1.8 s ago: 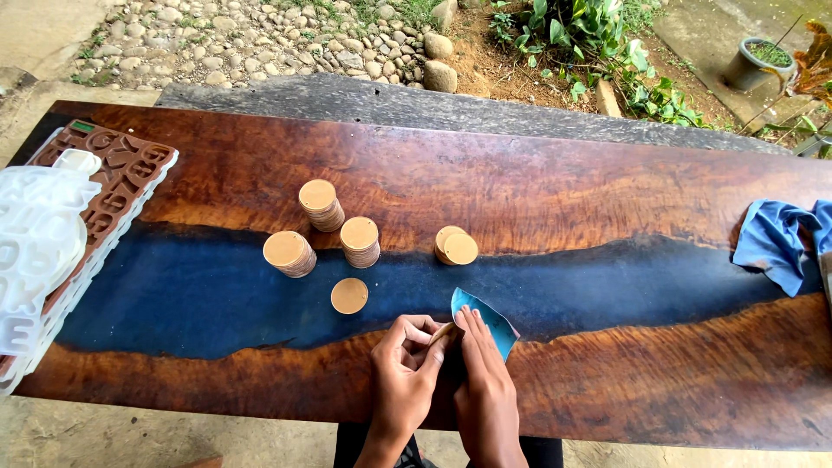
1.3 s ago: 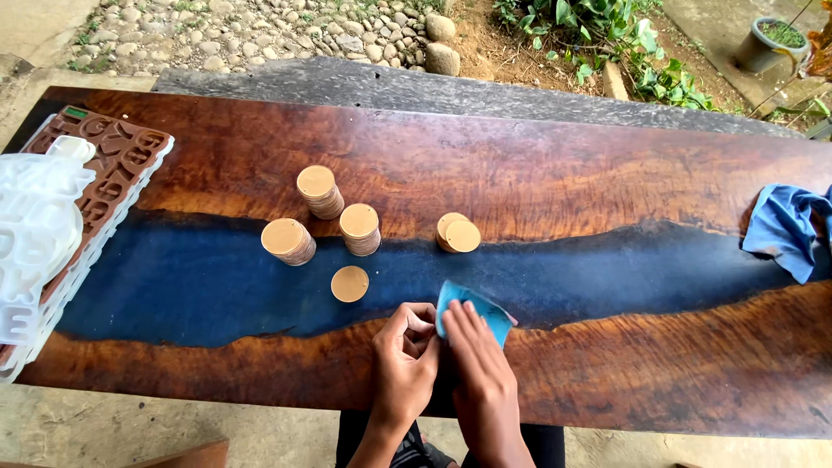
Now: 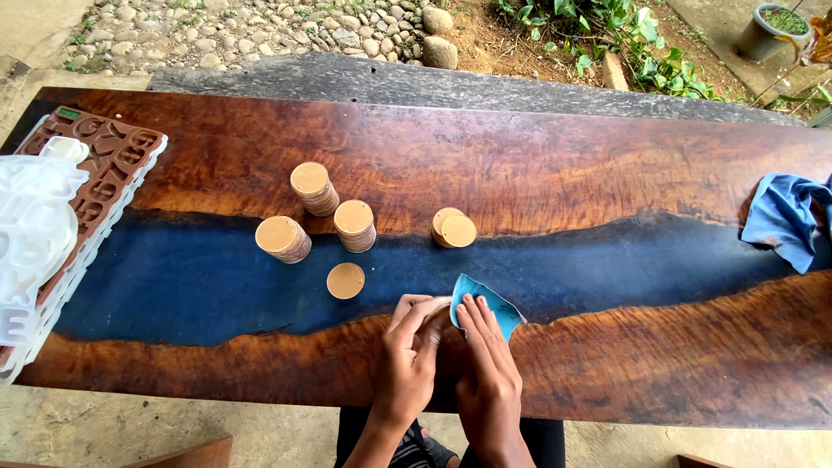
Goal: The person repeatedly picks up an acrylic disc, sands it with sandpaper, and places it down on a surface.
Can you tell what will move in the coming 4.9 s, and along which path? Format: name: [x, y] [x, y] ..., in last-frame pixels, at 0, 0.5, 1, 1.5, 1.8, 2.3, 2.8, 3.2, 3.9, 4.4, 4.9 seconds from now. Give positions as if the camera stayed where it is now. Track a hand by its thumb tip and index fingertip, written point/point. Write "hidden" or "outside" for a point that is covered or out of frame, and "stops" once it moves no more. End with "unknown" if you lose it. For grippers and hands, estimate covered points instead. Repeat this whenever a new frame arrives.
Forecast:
blue sandpaper sheet: [487, 308] [475, 307] [485, 305] [493, 306] [474, 314] [487, 305] [496, 304] [472, 316] [471, 314] [484, 305] [478, 308]
left hand: [444, 316]/[456, 301] [443, 319]/[432, 332] [447, 326]/[424, 342] [448, 321]/[443, 292] [443, 321]/[446, 314] [450, 328]/[444, 336] [451, 326]/[446, 327] [449, 326]/[444, 325] [450, 323]/[428, 346] [451, 324]/[434, 338] [450, 322]/[452, 317]
right hand: [493, 363]/[460, 309] [477, 357]/[447, 312] [486, 358]/[462, 303] [487, 349]/[467, 301] [468, 354]/[445, 318] [483, 355]/[463, 301] [487, 349]/[470, 300] [454, 357]/[441, 323] [449, 356]/[438, 322] [473, 349]/[461, 305] [483, 373]/[453, 315]

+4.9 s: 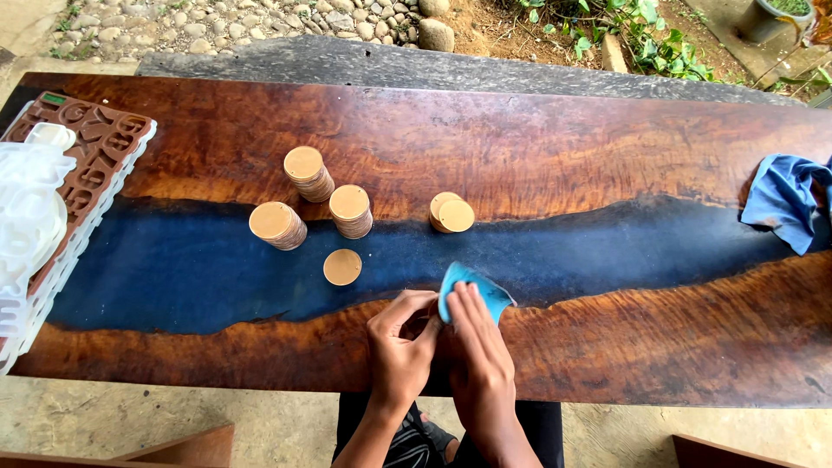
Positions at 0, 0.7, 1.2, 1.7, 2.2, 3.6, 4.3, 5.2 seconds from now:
blue sandpaper sheet: [476, 292] [477, 291] [491, 288] [484, 290] [474, 291] [492, 287] [438, 311] [455, 304]
left hand: [448, 307]/[450, 301] [448, 310]/[454, 311] [449, 306]/[442, 299] [448, 311]/[428, 331] [444, 311]/[425, 334] [434, 300]/[445, 275] [378, 281]/[435, 272] [394, 286]/[445, 293]
right hand: [481, 357]/[451, 299] [468, 335]/[449, 297] [486, 336]/[468, 286] [476, 336]/[459, 287] [480, 356]/[448, 297] [490, 338]/[471, 284] [421, 344]/[399, 314] [447, 343]/[416, 302]

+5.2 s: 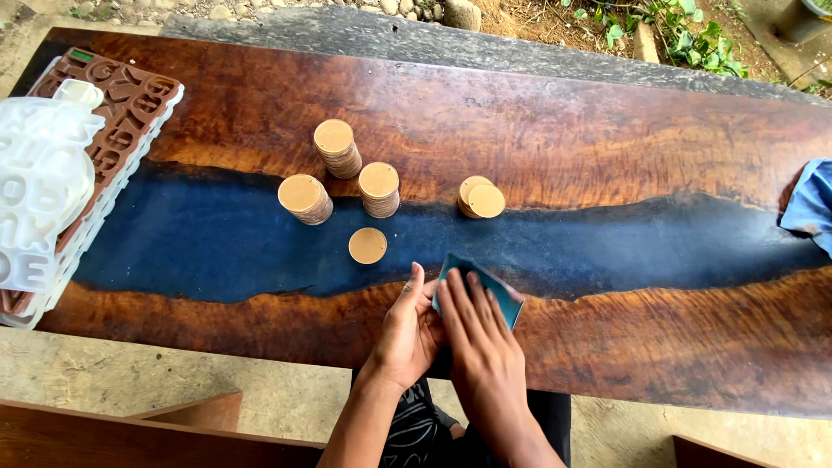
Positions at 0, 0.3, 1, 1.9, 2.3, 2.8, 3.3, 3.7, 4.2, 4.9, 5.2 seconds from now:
blue sandpaper sheet: [480, 290] [499, 293] [481, 299] [557, 292] [554, 290] [548, 293] stops
tan acrylic disc: hidden [461, 296] hidden [428, 289] [349, 251] [368, 244] stops
tan acrylic disc: [486, 200] [486, 200] [486, 200] [486, 200] [486, 200] [486, 200] [486, 200] [486, 200] [477, 190] [465, 289] [471, 300]
left hand: [418, 268]/[468, 278] [421, 268]/[482, 273] [415, 269]/[473, 282] [446, 299]/[445, 270] [371, 254]/[345, 230] [395, 251]/[376, 218] [396, 253]/[383, 233] [503, 226]/[499, 167] [494, 190]/[486, 169] [470, 291]/[473, 263] [470, 299]/[474, 282]
right hand: [469, 329]/[440, 286] [497, 331]/[468, 291] [460, 341]/[437, 303] [558, 332]/[527, 292] [552, 325]/[526, 291] [551, 327]/[524, 294] [553, 326]/[525, 295] [556, 327]/[528, 296] [556, 328]/[528, 295] [548, 327]/[526, 300] [546, 322]/[530, 317]

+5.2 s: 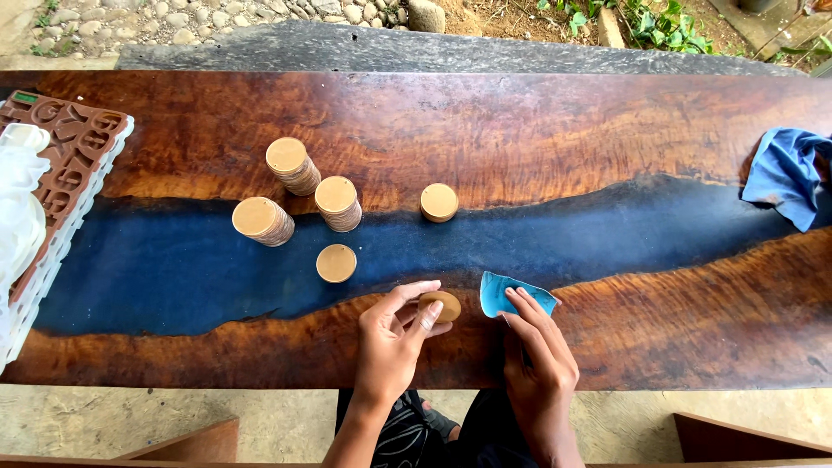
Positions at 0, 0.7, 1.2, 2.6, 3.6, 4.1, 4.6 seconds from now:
blue sandpaper sheet: [517, 296] [497, 317] [473, 303] [458, 305] [469, 292] [444, 299] [431, 314]
tan acrylic disc: [439, 307] [444, 320] [441, 317] hidden [422, 313] hidden hidden
left hand: [439, 306]/[443, 288] [436, 323]/[436, 320] [442, 324]/[432, 317] [436, 322]/[434, 315] [431, 318]/[418, 331] [427, 320]/[397, 347] [426, 327]/[418, 332]
right hand: [516, 322]/[500, 318] [505, 340]/[502, 342] [482, 338]/[473, 309] [450, 346]/[431, 310] [480, 350]/[450, 288] [441, 344]/[422, 307] [444, 352]/[410, 320]

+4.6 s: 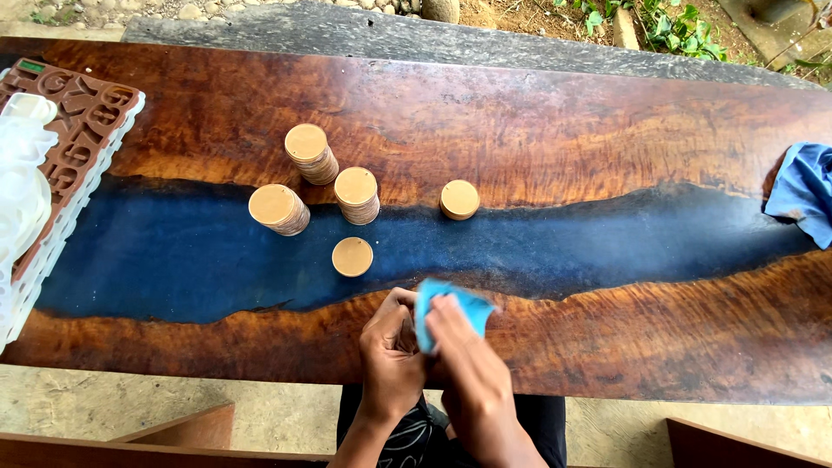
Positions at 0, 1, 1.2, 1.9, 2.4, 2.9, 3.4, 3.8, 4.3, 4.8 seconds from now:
blue sandpaper sheet: [452, 315] [486, 304] [488, 283] [474, 290] [470, 303] [492, 279] [491, 281] [474, 277] [459, 295] [476, 298]
left hand: [449, 328]/[439, 332] [443, 317]/[439, 304] [450, 316]/[438, 320] [443, 317]/[426, 327] [446, 311]/[443, 300] [449, 312]/[436, 315] [449, 315]/[430, 324] [444, 314]/[428, 331] [435, 312]/[415, 325] [430, 300]/[426, 284]
right hand: [463, 354]/[432, 320] [488, 347]/[462, 311] [496, 347]/[461, 287] [476, 336]/[450, 295] [481, 340]/[441, 307] [497, 355]/[464, 282] [497, 345]/[464, 283] [470, 325]/[445, 280] [438, 336]/[430, 298] [476, 355]/[465, 303]

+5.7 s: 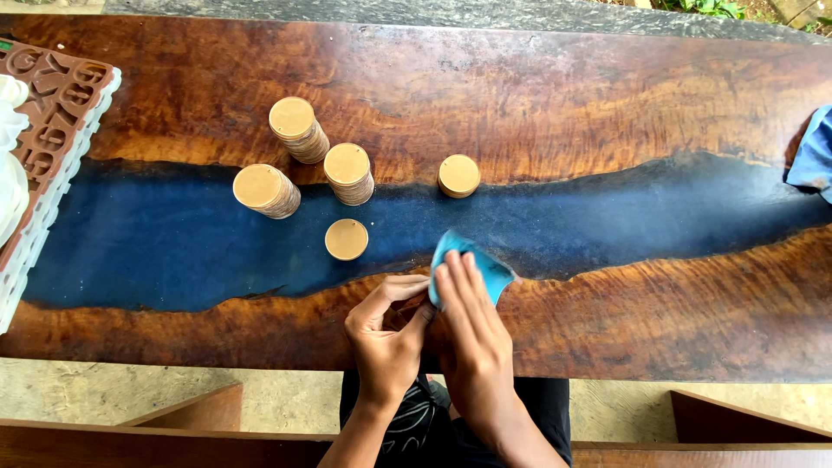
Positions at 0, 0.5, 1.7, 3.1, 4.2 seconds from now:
blue sandpaper sheet: [471, 269] [491, 257] [467, 269] [470, 262] [472, 281]
tan acrylic disc: [436, 280] [443, 281] hidden hidden [433, 297]
left hand: [437, 295]/[433, 287] [440, 294]/[435, 288] [435, 289]/[430, 271] [393, 265]/[444, 247] [405, 270]/[456, 266]
right hand: [450, 313]/[440, 273] [492, 305]/[464, 252] [460, 312]/[437, 274] [459, 302]/[436, 255] [461, 320]/[431, 279]

